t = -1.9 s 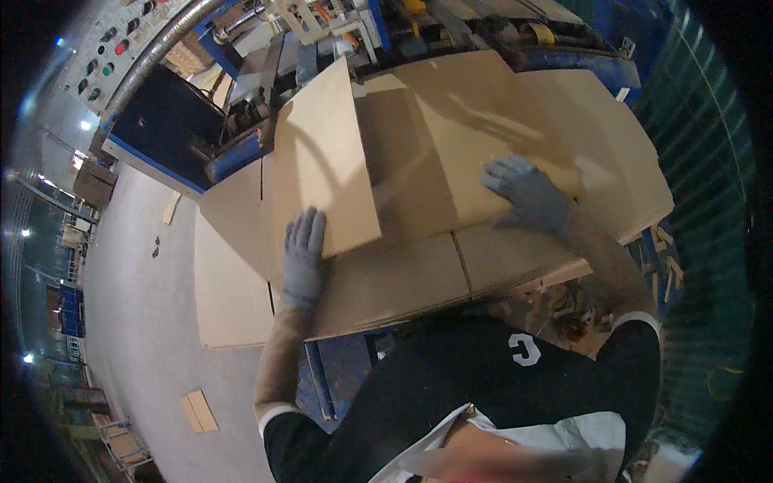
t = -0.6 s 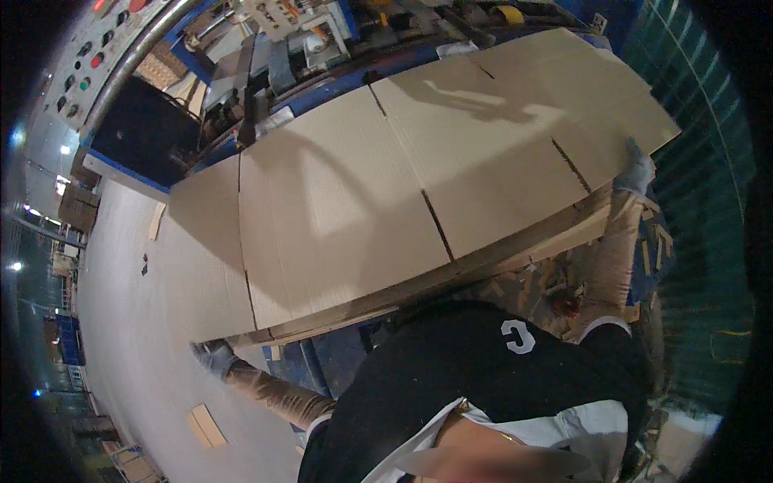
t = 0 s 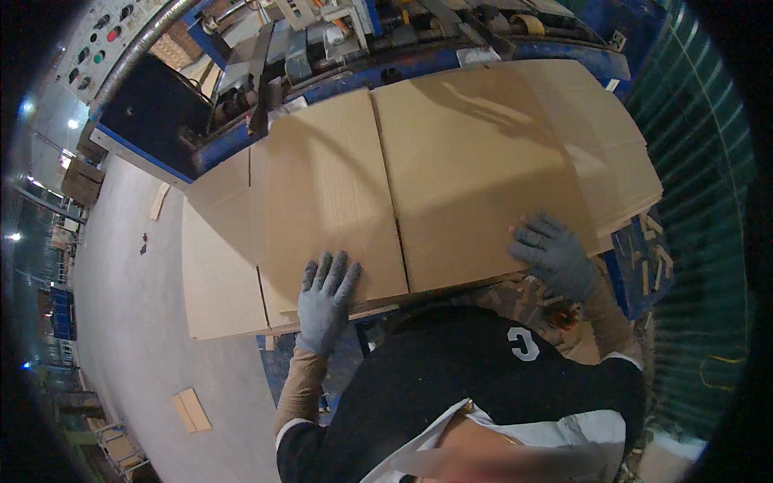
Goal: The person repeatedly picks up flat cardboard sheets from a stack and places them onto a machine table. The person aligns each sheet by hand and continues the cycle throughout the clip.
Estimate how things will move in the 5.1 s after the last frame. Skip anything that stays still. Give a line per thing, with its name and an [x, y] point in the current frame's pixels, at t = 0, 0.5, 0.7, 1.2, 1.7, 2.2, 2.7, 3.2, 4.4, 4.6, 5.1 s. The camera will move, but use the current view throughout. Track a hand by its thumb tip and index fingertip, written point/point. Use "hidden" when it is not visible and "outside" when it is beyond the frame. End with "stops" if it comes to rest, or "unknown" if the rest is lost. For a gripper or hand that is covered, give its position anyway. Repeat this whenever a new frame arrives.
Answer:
slotted cardboard sheet: [417, 187] [401, 118] [382, 89] [293, 41] hidden hidden hidden hidden hidden hidden hidden
slotted cardboard sheet: [223, 248] [223, 248] [223, 248] [223, 248] [223, 248] [409, 180] [409, 191] [407, 135] hidden hidden hidden
slotted cardboard sheet: hidden hidden hidden hidden hidden hidden [219, 245] [219, 245] [219, 245] [405, 180] [419, 179]
left hand: [338, 294]/[350, 263] [322, 203]/[325, 172] [322, 151]/[314, 121] [224, 287]/[206, 315] [195, 308]/[190, 320] [177, 295]/[178, 282] [330, 295]/[340, 265] [313, 229]/[309, 192] [203, 316]/[200, 321] [198, 327]/[200, 325] [194, 305]/[190, 299]
right hand: [524, 272]/[516, 246] [487, 182]/[480, 142] [465, 131]/[465, 102] [606, 184]/[620, 173] [634, 176]/[638, 171] [652, 162]/[653, 150] [520, 265]/[508, 244] [491, 212]/[487, 165] [635, 177]/[646, 167] [646, 173]/[653, 161] [692, 92]/[701, 76]

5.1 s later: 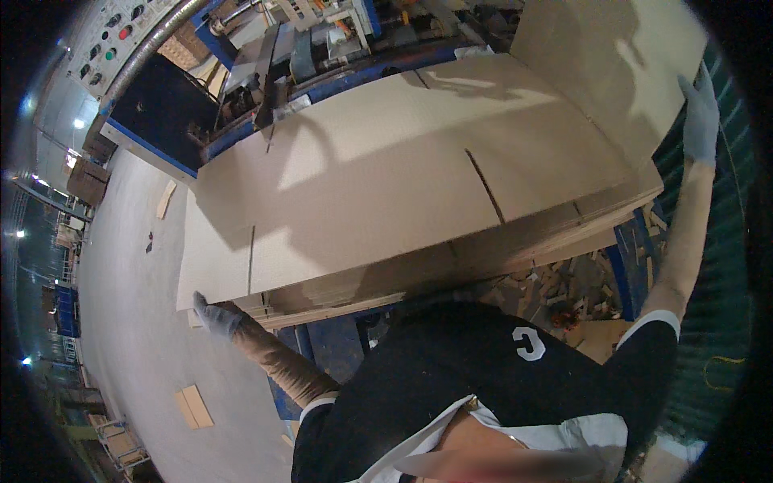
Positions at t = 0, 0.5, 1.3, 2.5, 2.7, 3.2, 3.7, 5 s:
slotted cardboard sheet: [417, 169] [426, 172] [393, 82] hidden hidden hidden hidden hidden
slotted cardboard sheet: hidden [230, 227] [230, 227] [410, 157] [417, 171] [423, 172] [405, 131] [406, 151]
left hand: [198, 294]/[195, 289] [339, 275]/[355, 240] [316, 135]/[307, 106] [169, 301]/[164, 294] [201, 289]/[192, 281] [339, 273]/[348, 244] [324, 244]/[332, 213] [278, 169]/[263, 178]
right hand: [681, 77]/[691, 61] [522, 256]/[509, 245] [453, 119]/[456, 90] [640, 160]/[643, 152] [658, 164]/[663, 151] [528, 249]/[515, 229] [485, 181]/[479, 151] [403, 166]/[402, 149]

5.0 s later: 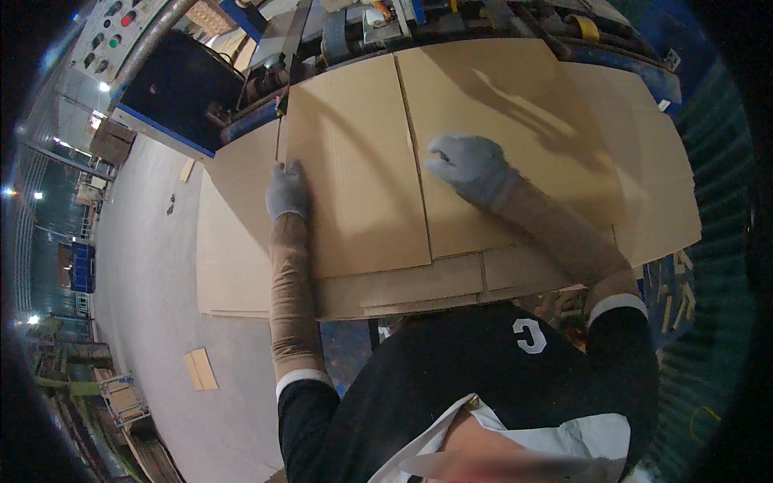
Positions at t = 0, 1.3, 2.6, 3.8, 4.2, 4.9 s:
slotted cardboard sheet: [441, 157] [420, 30] hidden hidden hidden hidden
slotted cardboard sheet: [435, 280] [435, 280] [467, 213] [451, 180] stops
left hand: [300, 161]/[284, 167] [342, 148]/[312, 125] [221, 298]/[216, 283] [354, 281]/[362, 248] [294, 185]/[284, 187] [295, 170]/[291, 182]
right hand: [436, 178]/[437, 159] [542, 120]/[546, 92] [696, 261]/[706, 242] [482, 205]/[484, 189] [406, 148]/[407, 160] [433, 200]/[439, 179]

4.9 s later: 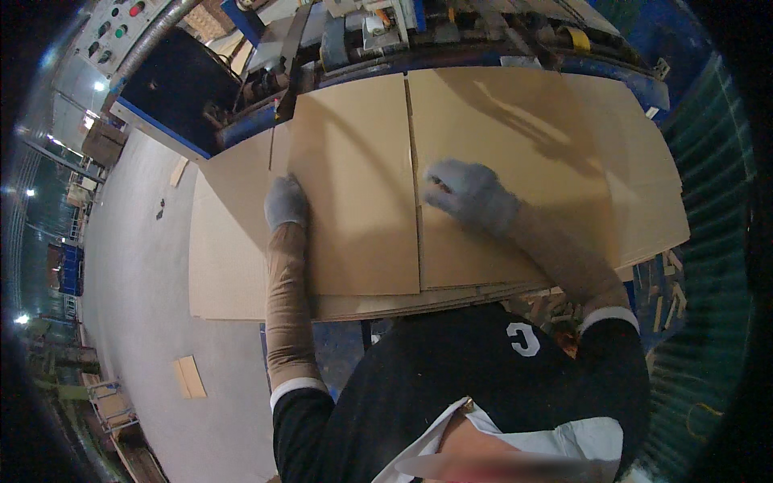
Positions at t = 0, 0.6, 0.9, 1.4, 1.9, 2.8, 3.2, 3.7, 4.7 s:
slotted cardboard sheet: [447, 181] [428, 154] [427, 105] [415, 73] [308, 37] hidden hidden hidden hidden
slotted cardboard sheet: [232, 229] [232, 229] [232, 229] [232, 229] [232, 229] [425, 174] [439, 166] [444, 217] [431, 102]
left hand: [292, 173]/[287, 185] [352, 256]/[339, 217] [362, 178]/[347, 141] [361, 118]/[334, 95] [249, 264]/[227, 282] [186, 265]/[160, 253] [154, 246]/[164, 235] [238, 301]/[232, 288] [348, 180]/[340, 147]
right hand: [430, 203]/[435, 183] [571, 243]/[577, 194] [562, 173]/[559, 134] [539, 108]/[547, 91] [583, 175]/[585, 149] [689, 265]/[711, 271] [693, 202]/[688, 183] [629, 276]/[637, 255] [513, 173]/[519, 131]

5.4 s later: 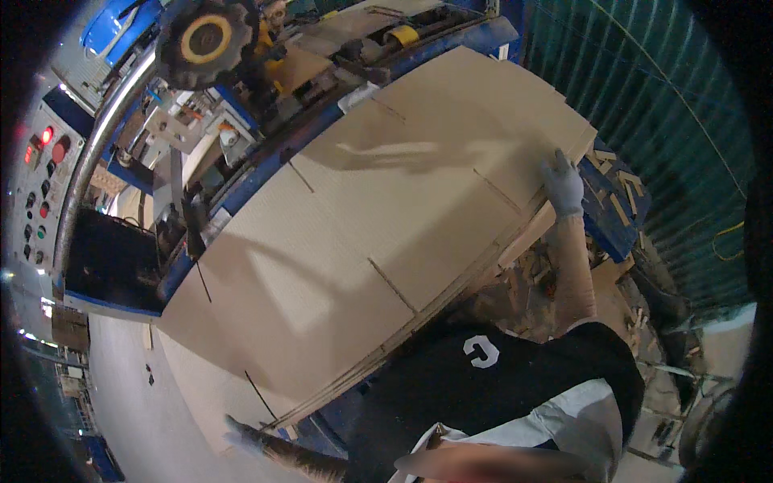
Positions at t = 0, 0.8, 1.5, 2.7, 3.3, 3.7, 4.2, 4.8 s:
slotted cardboard sheet: [350, 229] [352, 258] [345, 231] hidden hidden hidden hidden hidden
slotted cardboard sheet: hidden hidden [207, 369] [207, 369] [321, 265] [325, 279] [347, 253] [317, 219]
left hand: [223, 412]/[224, 429] [213, 430]/[204, 421] [305, 354]/[299, 327] [214, 428]/[217, 441] [219, 431]/[220, 430] [218, 438]/[216, 434] [319, 371]/[310, 339] [288, 339]/[266, 312]
right hand: [543, 163]/[558, 149] [578, 128]/[581, 104] [471, 247]/[450, 220] [541, 152]/[556, 145] [576, 129]/[574, 119] [591, 52]/[577, 40] [453, 286]/[435, 276] [430, 249]/[406, 200]

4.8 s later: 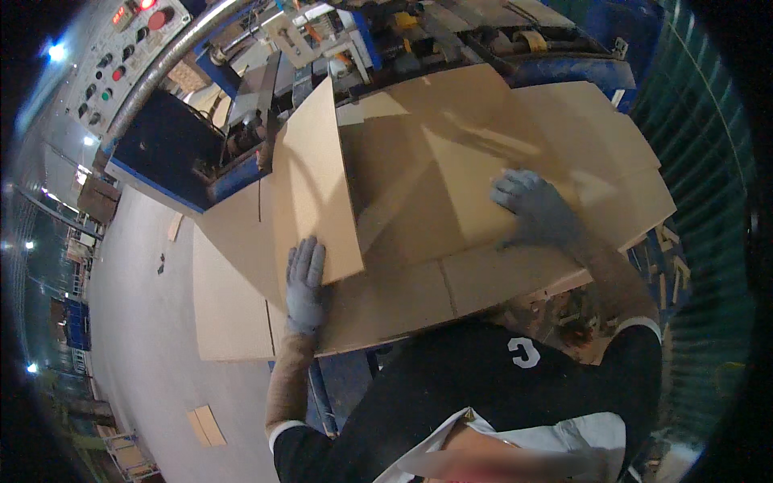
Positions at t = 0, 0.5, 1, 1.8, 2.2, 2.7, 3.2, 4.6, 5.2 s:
slotted cardboard sheet: [417, 175] [391, 83] hidden hidden hidden hidden hidden hidden hidden
slotted cardboard sheet: [417, 290] [417, 290] [417, 290] [413, 246] [416, 216] [392, 130] [411, 45] hidden hidden
left hand: [330, 279]/[322, 245] [287, 232]/[254, 220] [237, 330]/[227, 342] [249, 346]/[240, 335] [346, 318]/[356, 289] [325, 201]/[313, 172] [225, 318]/[213, 338] [316, 342]/[294, 310] [326, 320]/[334, 294]
right hand: [501, 247]/[497, 193] [514, 164]/[526, 140] [632, 199]/[640, 195] [604, 259]/[606, 226] [515, 288]/[506, 271] [479, 173]/[480, 139] [621, 202]/[640, 197] [531, 300]/[518, 279] [540, 284]/[540, 227]

